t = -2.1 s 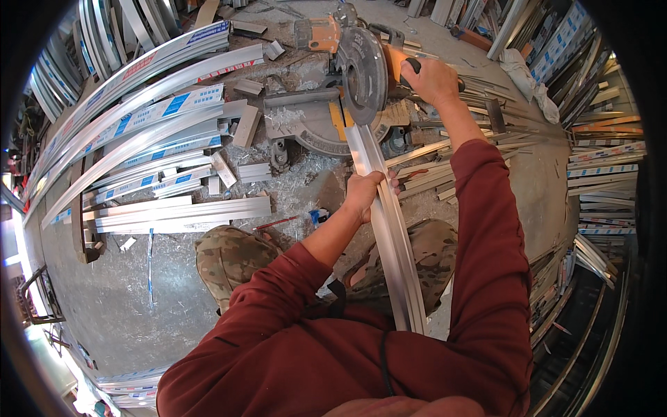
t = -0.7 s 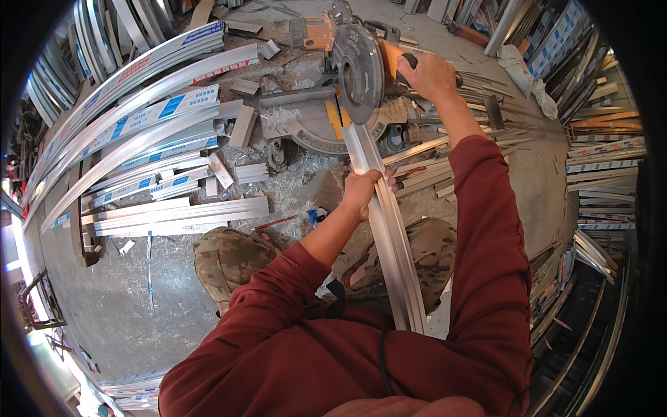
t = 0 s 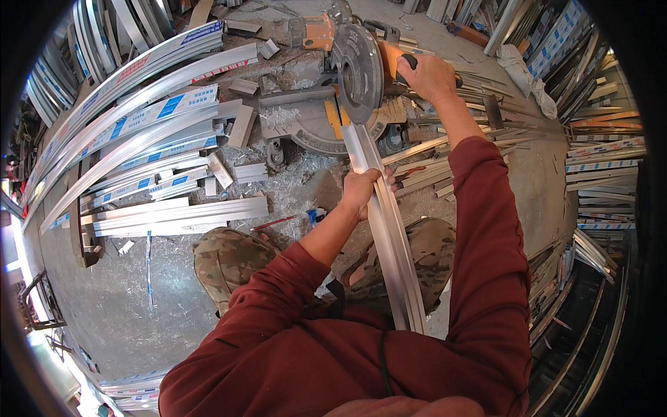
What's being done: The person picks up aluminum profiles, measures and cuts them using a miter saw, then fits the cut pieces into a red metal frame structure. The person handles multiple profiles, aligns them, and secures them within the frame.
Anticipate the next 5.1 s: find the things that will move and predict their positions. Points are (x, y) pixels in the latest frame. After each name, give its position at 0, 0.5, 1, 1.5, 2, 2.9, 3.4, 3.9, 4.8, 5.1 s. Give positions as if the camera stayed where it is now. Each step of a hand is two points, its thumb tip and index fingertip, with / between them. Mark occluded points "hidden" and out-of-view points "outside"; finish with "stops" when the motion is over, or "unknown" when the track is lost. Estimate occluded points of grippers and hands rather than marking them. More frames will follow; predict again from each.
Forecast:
short silver aluminum profile: (389, 235) (389, 235) (389, 235) (388, 235) (390, 234) (100, 357) (49, 268) (25, 249) hidden hidden
orange and gray miter saw: (356, 73) (356, 72) (356, 72) (356, 68) (371, 55) (118, 1) hidden hidden hidden hidden
left hand: (381, 174)/(386, 170) (380, 173)/(385, 170) (379, 173)/(387, 171) (378, 174)/(386, 170) (369, 193)/(374, 187) (74, 368)/(92, 364) (147, 412)/(161, 411) (115, 389)/(121, 388) (38, 311)/(42, 313) unknown
right hand: (398, 60)/(411, 69) (399, 59)/(412, 68) (399, 60)/(412, 69) (397, 44)/(415, 52) (407, 5)/(409, 9) (196, 353)/(184, 271) (52, 266)/(59, 247) (28, 254)/(29, 249) unknown

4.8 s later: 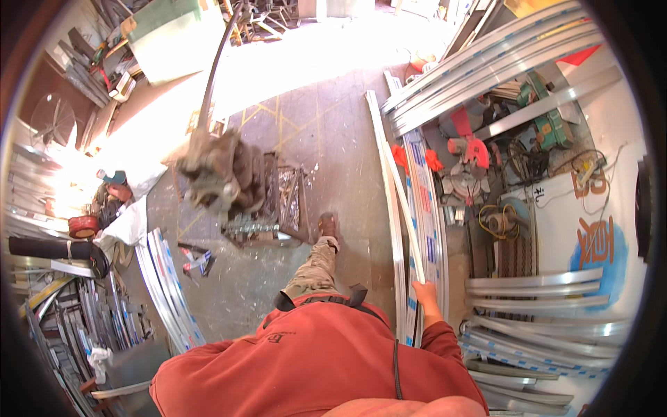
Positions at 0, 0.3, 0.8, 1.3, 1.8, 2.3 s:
short silver aluminum profile: (409, 224) (408, 191) (393, 115) (392, 52) (408, 46) (441, 24)
left hand: (276, 318)/(274, 319) (292, 222)/(291, 227) (314, 101)/(312, 107) (324, 81)/(321, 87) (354, 14)/(352, 17) (378, 7)/(376, 9)
right hand: (414, 286)/(418, 290) (413, 241)/(417, 250) (414, 145)/(421, 155) (406, 69)/(411, 77) (411, 54)/(412, 62) (437, 28)/(437, 33)

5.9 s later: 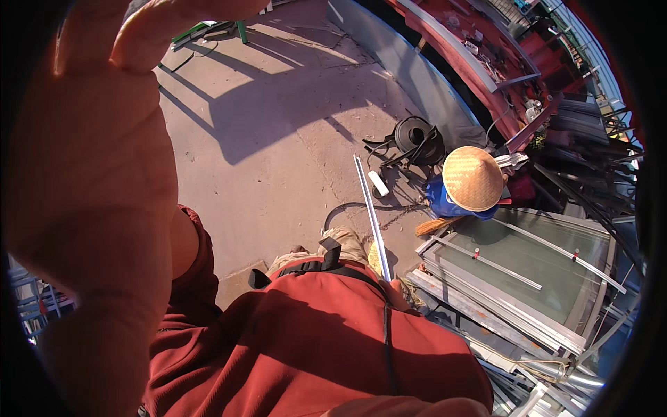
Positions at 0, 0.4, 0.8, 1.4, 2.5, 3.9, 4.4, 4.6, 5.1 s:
short silver aluminum profile: (373, 219) (366, 125) (355, 35) outside outside outside stops
right hand: (382, 279)/(388, 285) (382, 170)/(387, 180) (373, 77)/(387, 76) (351, 12)/(363, 13) outside outside outside stops

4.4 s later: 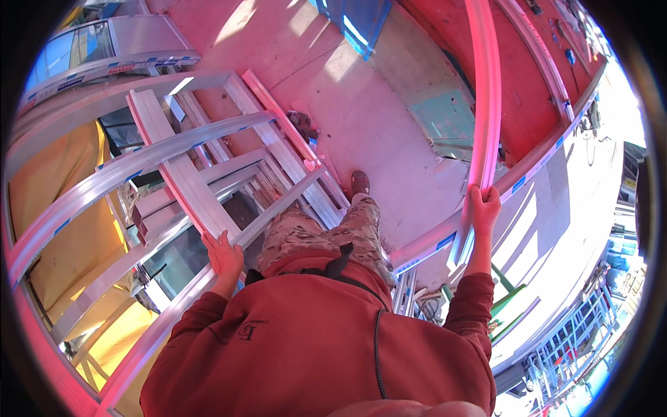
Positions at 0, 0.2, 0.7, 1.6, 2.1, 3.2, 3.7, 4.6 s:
short silver aluminum profile: (488, 104) (466, 86) (424, 89) (475, 153) (472, 177) (485, 166) (476, 167) (482, 175)
left hand: (234, 247)/(224, 232) (229, 239)/(226, 228) (222, 198)/(221, 194) (417, 75)/(416, 73) (540, 156)/(531, 150) (542, 142)/(533, 147) (543, 141)/(535, 146) (554, 137)/(541, 156)
right hand: (476, 186)/(482, 198) (470, 182)/(476, 193) (453, 197)/(465, 197) (429, 205)/(431, 212) (433, 221)/(436, 223) (442, 215)/(444, 220) (464, 220)/(439, 220) (467, 223)/(445, 225)

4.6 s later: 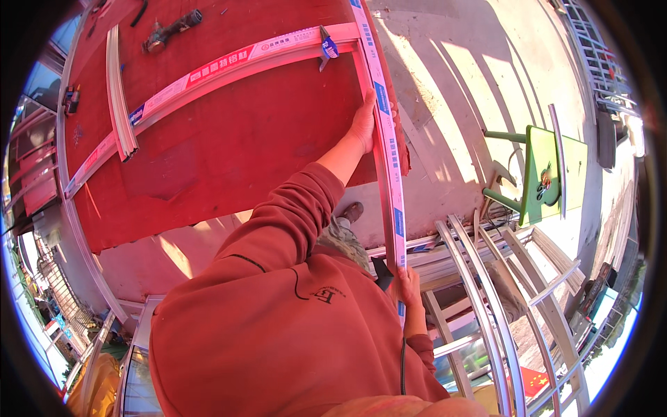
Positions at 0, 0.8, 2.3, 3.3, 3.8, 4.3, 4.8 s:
short silver aluminum profile: (382, 177) (380, 174) (403, 183) (395, 208) stops
long aluminum profile with blue-labeled film: (264, 363) (264, 363) (264, 363) (264, 363) (267, 415) (269, 395) (293, 401)
left hand: (368, 89)/(390, 102) (362, 83)/(384, 100) (207, 194)/(198, 188) (196, 181)/(191, 165) (243, 171)/(249, 154) (217, 189)/(223, 173) (165, 249)/(168, 241)
right hand: (400, 266)/(395, 269) (393, 274)/(402, 272) (401, 302)/(410, 303) (301, 316)/(316, 323) (264, 337)/(268, 340) outside/(270, 416) outside

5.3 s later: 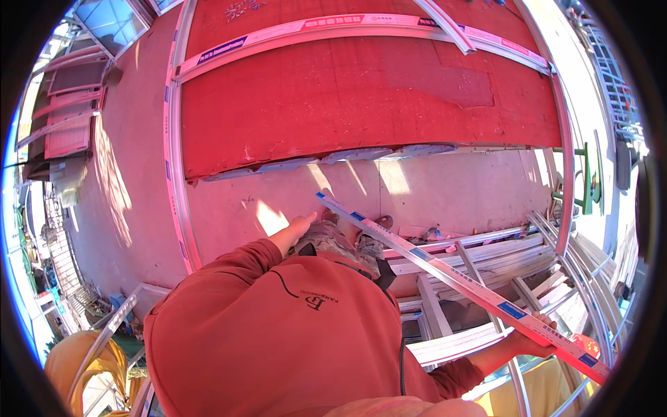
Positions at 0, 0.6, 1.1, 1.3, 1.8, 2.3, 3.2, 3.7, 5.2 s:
long aluminum profile with blue-labeled film: (469, 289) (226, 291) (191, 329) (196, 325) (230, 324) (265, 322) (276, 309) (285, 308) (406, 306)
left hand: (314, 212)/(312, 220) (251, 258)/(260, 255) (245, 280)/(252, 279) (238, 297)/(246, 290) (221, 314)/(233, 300) (212, 306)/(220, 297) (206, 310)/(220, 298) (204, 311)/(219, 296) (196, 304)/(202, 292)
right hand: (560, 341)/(552, 321) (560, 201)/(553, 195) (531, 178)/(512, 166) (523, 178)/(505, 173) (513, 236)/(518, 226) (491, 259)/(484, 255) (468, 295)/(479, 287) (479, 291)/(477, 289) (467, 295)/(463, 292)

